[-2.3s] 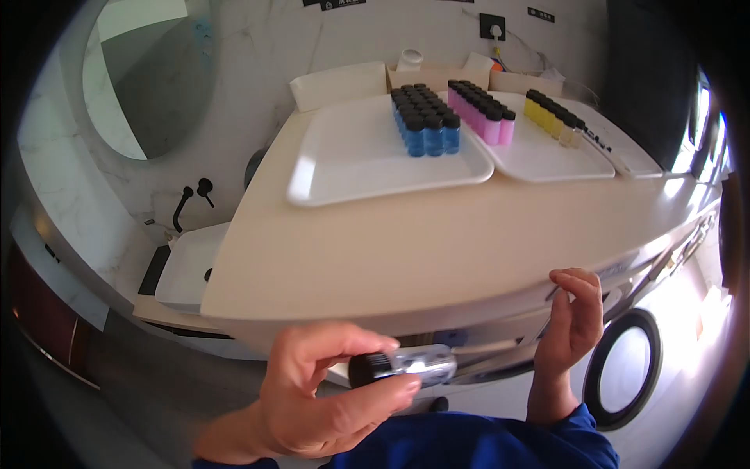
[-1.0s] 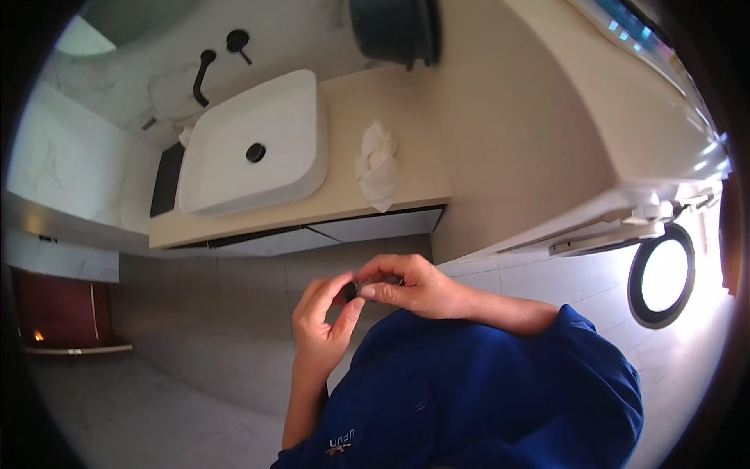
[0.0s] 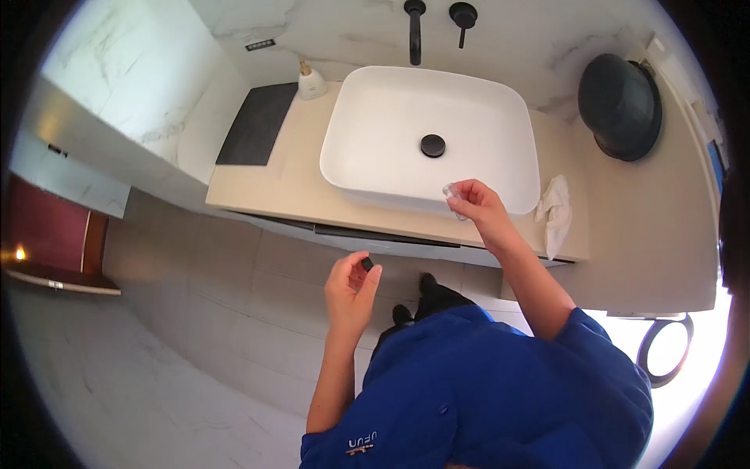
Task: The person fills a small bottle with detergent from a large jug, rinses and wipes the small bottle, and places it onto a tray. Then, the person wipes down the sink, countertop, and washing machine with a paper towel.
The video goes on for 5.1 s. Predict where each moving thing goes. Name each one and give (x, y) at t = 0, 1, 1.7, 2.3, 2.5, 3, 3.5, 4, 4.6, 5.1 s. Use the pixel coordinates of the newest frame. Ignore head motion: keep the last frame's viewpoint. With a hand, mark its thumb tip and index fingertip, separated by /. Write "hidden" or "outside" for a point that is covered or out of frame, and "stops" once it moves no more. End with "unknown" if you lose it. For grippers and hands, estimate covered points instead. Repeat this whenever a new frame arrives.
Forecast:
small clear bottle: (454, 200) (426, 158) (415, 166) stops
small black bottle cap: (367, 264) (385, 155) (371, 146) stops
black-framed cabinet door: (387, 243) (387, 243) (387, 243) (387, 243) (387, 243) (387, 243) (383, 236) (378, 237) (417, 307) (417, 290)
left hand: (378, 268)/(367, 257) (390, 162)/(383, 156) (361, 175)/(363, 162) (317, 259)/(317, 249) (324, 256)/(324, 249) (346, 166)/(341, 137) (350, 170)/(350, 149) (347, 172)/(349, 165) (339, 170)/(341, 165) (339, 169)/(340, 166)
right hand: (450, 200)/(451, 192) (420, 177)/(419, 163) (377, 242)/(388, 246) (363, 304)/(374, 299) (371, 334)/(379, 331) (342, 282)/(348, 281) (325, 224)/(330, 226) (320, 225)/(326, 229) (393, 374)/(405, 375) (381, 249)/(396, 247)

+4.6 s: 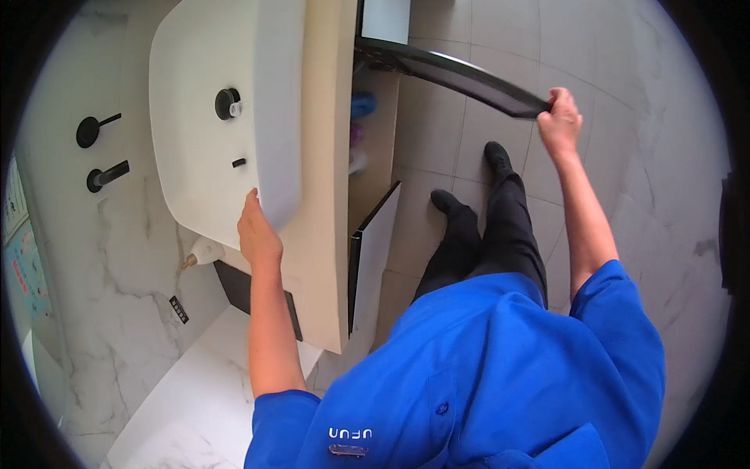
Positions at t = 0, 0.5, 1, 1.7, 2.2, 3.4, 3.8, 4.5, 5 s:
black-framed cabinet door: (455, 76) (440, 98) stops
large blue detergent jug: (362, 106) hidden hidden (445, 159) (331, 102) (146, 93) (167, 89) (171, 69) (174, 88)
white jug cap: hidden hidden hidden (407, 134) (244, 82) (107, 127) (126, 127) (101, 109) (102, 120)
left hand: (251, 203)/(257, 198) (247, 204)/(252, 200) (254, 209)/(243, 209) (260, 202)/(255, 202) (241, 174)/(197, 163) (210, 166)/(200, 173) (133, 175)/(143, 171) (89, 95)/(82, 93) (85, 114)/(84, 116)
right hand: (555, 115)/(556, 96) (386, 129)/(383, 110) (371, 124)/(369, 109) (459, 178)/(456, 162) (400, 195)/(393, 116) (127, 99)/(136, 81) (151, 88)/(149, 77) (181, 68)/(173, 59) (183, 80)/(181, 66)

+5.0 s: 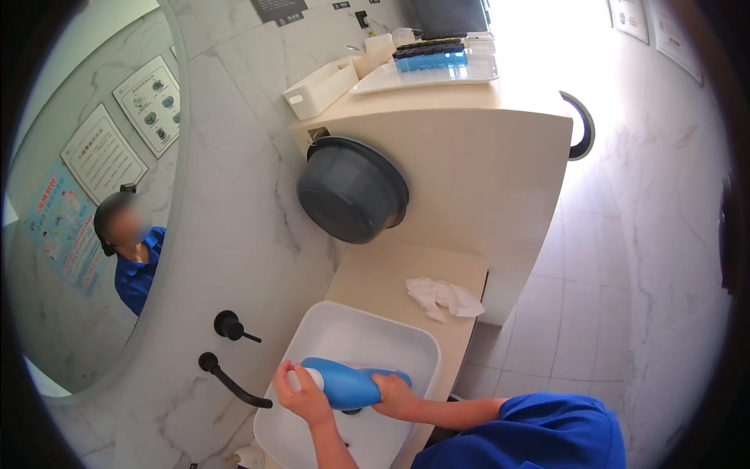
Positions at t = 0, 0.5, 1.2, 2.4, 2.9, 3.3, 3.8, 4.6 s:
left hand: (298, 369)/(292, 364) (321, 406)/(287, 399) (500, 446)/(480, 438) outside (434, 19)/(411, 26) (419, 37)/(398, 45) (420, 41)/(399, 51) (416, 38)/(394, 51)
right hand: (370, 397)/(372, 387) (439, 410)/(448, 376) (607, 414)/(611, 396) (599, 124)/(595, 122) (545, 63)/(536, 52) (538, 61)/(525, 58) stops

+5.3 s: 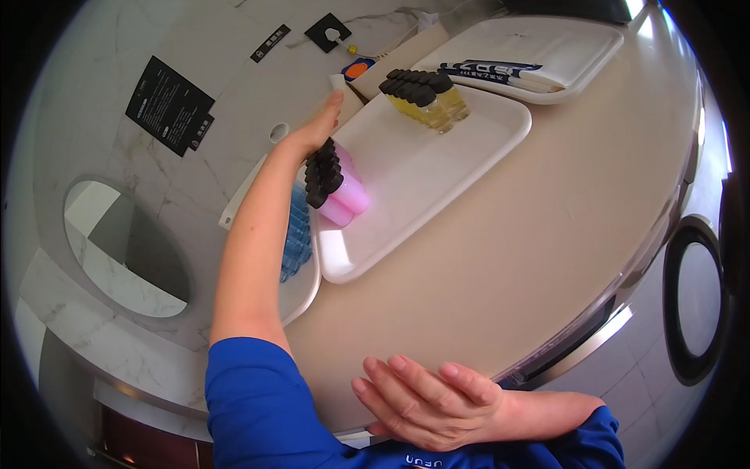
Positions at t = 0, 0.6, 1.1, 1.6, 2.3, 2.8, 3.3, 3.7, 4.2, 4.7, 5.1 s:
left hand: (343, 91)/(340, 100) (352, 149)/(349, 156) (350, 120)/(313, 100) (361, 189)/(313, 127) (426, 429)/(431, 259) outside/(194, 418) outside unknown
right hand: (382, 420)/(368, 378) (387, 420)/(370, 382) (390, 420)/(372, 384) (391, 419)/(377, 385) (389, 422)/(385, 396) (404, 399)/(376, 371) outside outside outside outside/(287, 467) (251, 430)/(253, 425)

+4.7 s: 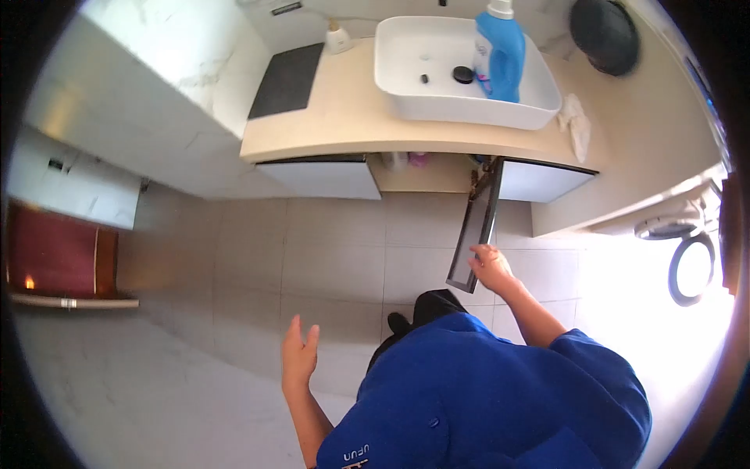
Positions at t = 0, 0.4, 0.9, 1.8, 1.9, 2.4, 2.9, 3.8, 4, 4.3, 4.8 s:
large blue detergent jug: (499, 56) (499, 56) (502, 47) (506, 62) (509, 63) (514, 61) (515, 55) (510, 12) (510, 12) (509, 38) (511, 48)
white jug cap: (500, 7) (500, 7) (500, 7) (499, 8) (499, 8) (501, 10) (503, 11) (484, 3) (454, 8) (328, 61) (334, 87)
left hand: (317, 329)/(299, 318) (339, 229)/(329, 216) (385, 63)/(385, 59) (510, 33)/(499, 8) (511, 34)/(501, 10) (510, 36)/(500, 10) (508, 36)/(498, 7) (497, 7)/outside (459, 6)/outside (345, 49)/(327, 39) (352, 61)/(333, 54)
right hand: (471, 260)/(473, 249) (517, 141)/(524, 131) (503, 13)/(527, 6) (494, 8)/(503, 10) (498, 8)/(505, 9) (507, 14)/(506, 9) (502, 15)/(508, 8) outside outside (526, 36)/(536, 37) (531, 49)/(524, 63)

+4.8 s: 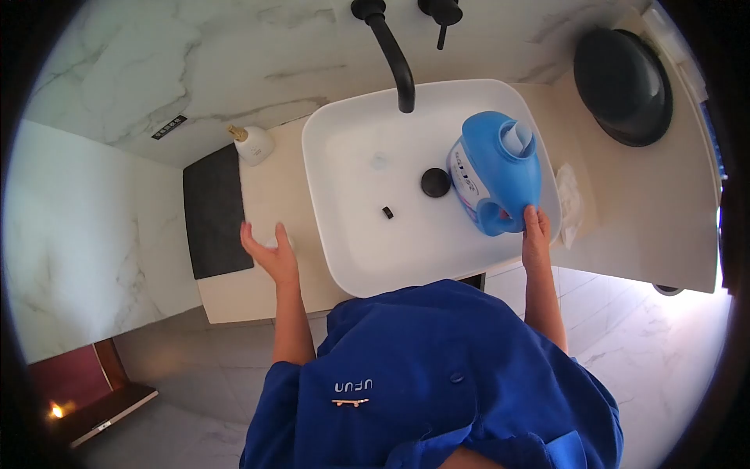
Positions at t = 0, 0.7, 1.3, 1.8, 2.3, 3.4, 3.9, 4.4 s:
small clear bottle: (379, 161) (378, 162) (383, 175) (370, 176) (365, 179) stops
large blue detergent jug: (496, 176) (496, 176) (470, 188) (446, 185) (436, 183) stops
left hand: (280, 224)/(253, 221) (387, 166)/(378, 152) (390, 180)/(383, 162) (374, 181)/(367, 163) (368, 185)/(361, 168) stops
right hand: (527, 205)/(512, 207) (534, 186)/(532, 204) (490, 184)/(505, 190) (456, 182)/(483, 185) (441, 180)/(475, 184) (436, 180)/(473, 185) stops

